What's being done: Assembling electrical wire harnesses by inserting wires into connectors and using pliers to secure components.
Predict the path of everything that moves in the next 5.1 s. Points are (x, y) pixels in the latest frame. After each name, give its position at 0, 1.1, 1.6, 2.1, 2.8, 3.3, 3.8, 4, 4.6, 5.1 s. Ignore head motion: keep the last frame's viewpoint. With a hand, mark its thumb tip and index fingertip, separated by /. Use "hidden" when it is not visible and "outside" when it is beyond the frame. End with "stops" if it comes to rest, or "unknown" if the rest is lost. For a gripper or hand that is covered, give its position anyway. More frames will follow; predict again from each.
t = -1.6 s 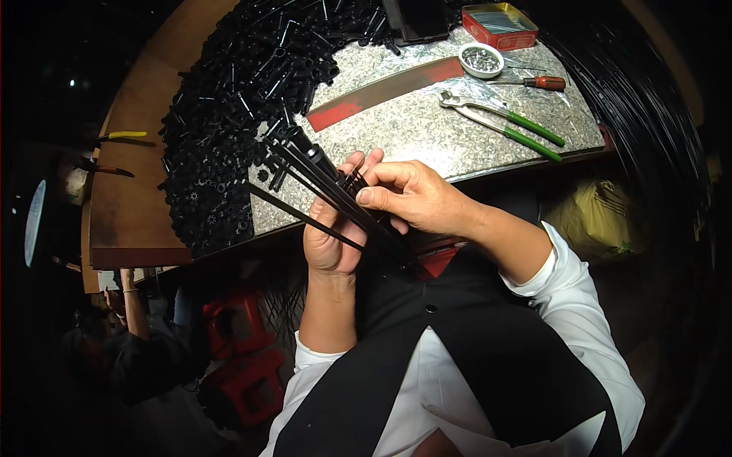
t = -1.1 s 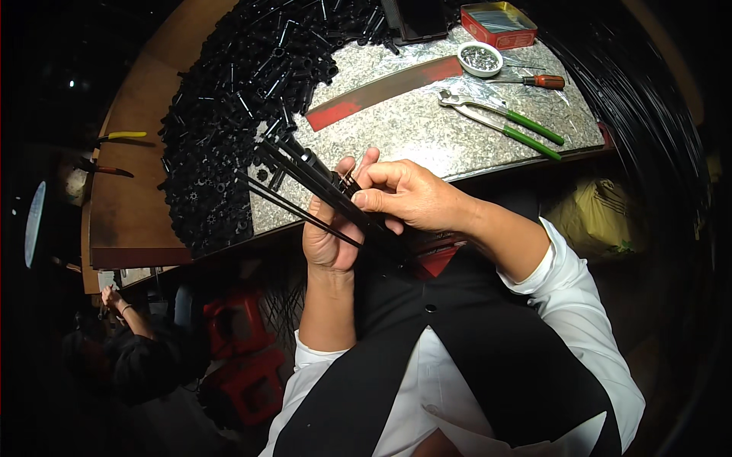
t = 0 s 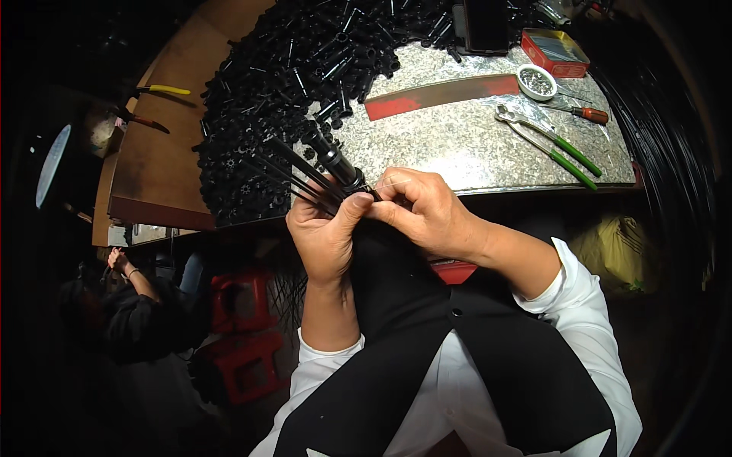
bundle of black ribs with plastic runner: (334, 181) (331, 183) (320, 195) (342, 197) (336, 201) (360, 200) (337, 204) (342, 205) (349, 214) (356, 219)
green-handled pincer pliers: (549, 141) (549, 141) (549, 141) (549, 141) (548, 138) (499, 146) (446, 172) (445, 184) (454, 227) (463, 252)
left hand: (362, 192)/(344, 172) (369, 188)/(339, 165) (360, 198)/(343, 184) (377, 202)/(362, 188) (357, 184)/(352, 186) (401, 199)/(392, 201) (383, 238)/(357, 177) (390, 235)/(366, 179) (383, 264)/(388, 197) (389, 251)/(388, 207)
right hand: (373, 210)/(392, 205) (369, 200)/(383, 202) (363, 213)/(376, 211) (389, 217)/(391, 183) (543, 159)/(559, 151) (520, 177)/(537, 168) (469, 169)/(476, 144) (467, 186)/(479, 166) (484, 243)/(490, 225) (468, 289)/(469, 252)

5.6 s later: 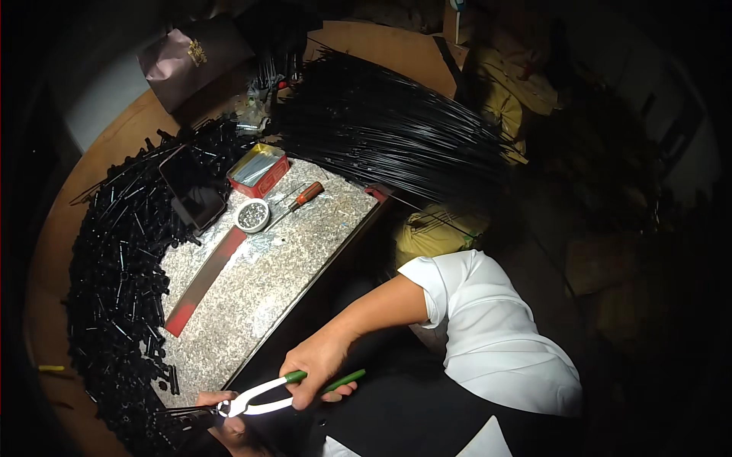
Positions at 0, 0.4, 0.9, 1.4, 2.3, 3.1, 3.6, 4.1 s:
bundle of black ribs with plastic runner: (206, 414) (199, 423) (198, 398) (201, 393) (201, 399) (219, 390) (221, 384) (199, 397)
green-handled pincer pliers: (284, 392) (261, 392) (255, 374) (253, 361) (259, 365) (259, 363) (264, 361) (257, 363)
left hand: (238, 426)/(221, 397) (229, 428)/(207, 396) (242, 406)/(215, 378) (249, 392)/(219, 379) (242, 407)/(208, 376) (272, 402)/(227, 379) (272, 385)/(226, 377) (246, 397)/(209, 382)
right hand: (296, 401)/(310, 392) (278, 385)/(291, 374) (288, 349)/(288, 345) (296, 352)/(258, 332) (298, 355)/(285, 345) (289, 332)/(268, 313) (294, 334)/(280, 320) (300, 359)/(287, 349)

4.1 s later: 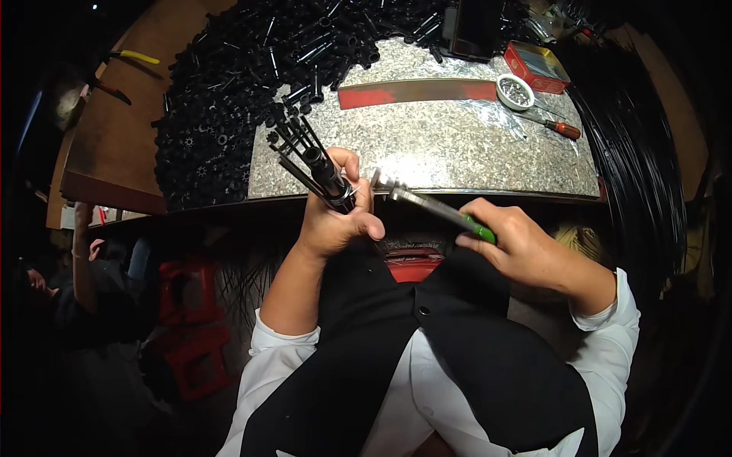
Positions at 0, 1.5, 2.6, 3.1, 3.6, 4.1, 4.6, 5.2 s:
bundle of black ribs with plastic runner: (328, 181) (336, 188) (338, 178) (342, 191) (359, 198) (375, 188) (383, 189) (366, 185)
green-handled pincer pliers: (446, 210) (460, 146) (459, 182) (459, 209) (459, 245) (460, 234) (459, 213) (454, 211)
left hand: (389, 227)/(353, 176) (400, 224)/(361, 205) (399, 217)/(370, 195) (391, 239)/(361, 200) (394, 251)/(401, 191) (408, 253)/(414, 195) (415, 253)/(411, 193) (403, 235)/(401, 187)
right hand: (465, 243)/(465, 223) (470, 201)/(496, 183) (503, 176)/(514, 178) (500, 223)/(513, 214) (488, 296)/(482, 253) (487, 275)/(487, 244) (499, 233)/(470, 192) (467, 224)/(471, 210)

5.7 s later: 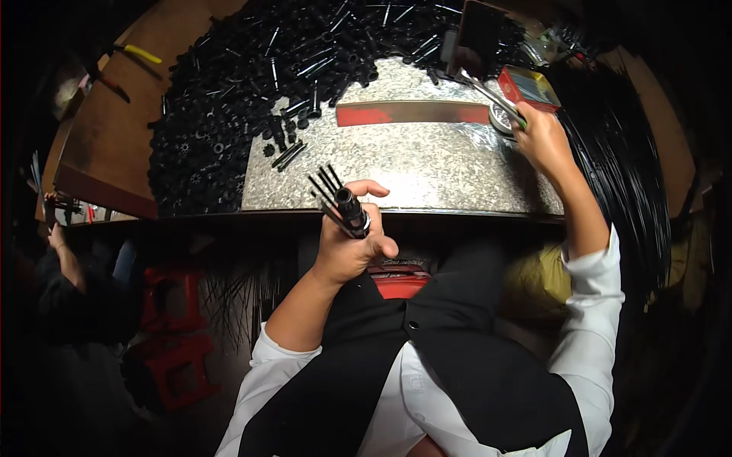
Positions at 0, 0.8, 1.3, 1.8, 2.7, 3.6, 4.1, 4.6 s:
bundle of black ribs with plastic runner: (349, 211) (361, 213) (371, 212) (367, 215) (359, 217) (361, 217) (363, 216) (367, 218)
green-handled pincer pliers: (498, 99) (497, 87) (458, 191) (455, 196) (454, 204) (449, 212) (452, 210) (451, 217)
left hand: (399, 248)/(382, 192) (408, 254)/(381, 196) (414, 253)/(388, 184) (403, 264)/(389, 194) (395, 265)/(378, 191) (397, 268)/(378, 189) (396, 269)/(380, 191) (402, 268)/(383, 190)
right hand: (517, 126)/(517, 118) (508, 106)/(511, 101) (398, 228)/(395, 224) (389, 231)/(385, 225) (382, 235)/(380, 226) (385, 232)/(385, 228) stops

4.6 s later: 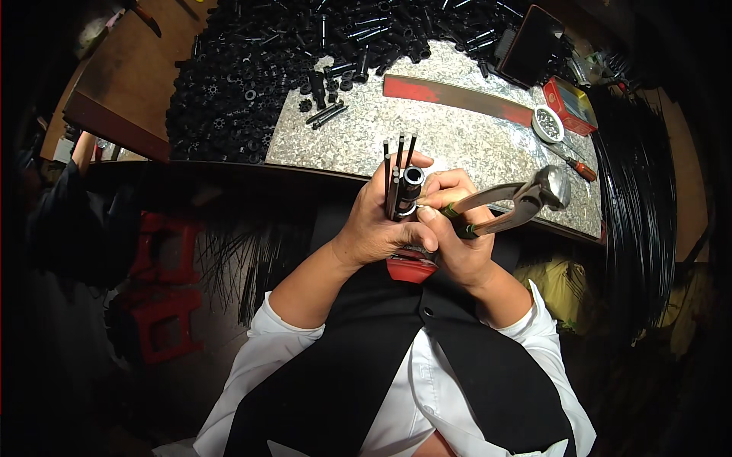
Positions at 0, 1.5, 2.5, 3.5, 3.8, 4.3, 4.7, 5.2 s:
bundle of black ribs with plastic runner: (405, 192) (375, 191) (381, 202) (368, 199) (287, 183) (325, 199) (343, 204) (358, 212)
green-handled pincer pliers: (495, 208) (458, 226) (475, 244) (521, 177) (513, 174) (485, 197) (436, 248) (439, 250)
left hand: (435, 250)/(423, 167) (414, 252)/(421, 196) (425, 244)/(422, 218) (192, 155)/(274, 117) (251, 200)/(293, 126) (383, 241)/(364, 164) (418, 252)/(380, 173) (423, 263)/(398, 197)
right hand: (423, 210)/(423, 205) (478, 233)/(467, 189) (498, 254)/(477, 211) (444, 288)/(436, 257) (504, 203)/(516, 193) (485, 235)/(488, 207) (443, 281)/(421, 236) (452, 279)/(426, 235)

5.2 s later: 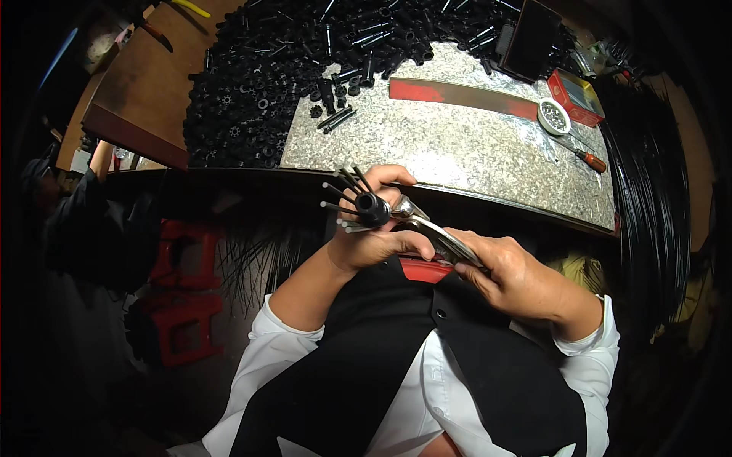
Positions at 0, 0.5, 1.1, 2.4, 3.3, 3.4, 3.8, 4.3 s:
bundle of black ribs with plastic runner: (368, 208) (330, 176) (373, 189) (460, 178) (454, 183) (454, 181) (465, 168) (455, 162)
green-handled pincer pliers: (446, 241) (459, 203) (523, 169) stops
left hand: (432, 255)/(407, 193) (317, 204)/(381, 149) (225, 158)/(291, 125) (442, 113)/(441, 91) (478, 104)/(487, 102) (468, 96)/(478, 88) (318, 99)/(306, 101) (379, 80)/(382, 57)
right hand: (462, 272)/(434, 229) (468, 236)/(457, 186) (452, 272)/(443, 225) (464, 196)/(446, 165) (485, 139)/(463, 127) (477, 122)/(460, 109) (483, 106)/(475, 102) (454, 117)/(446, 101)

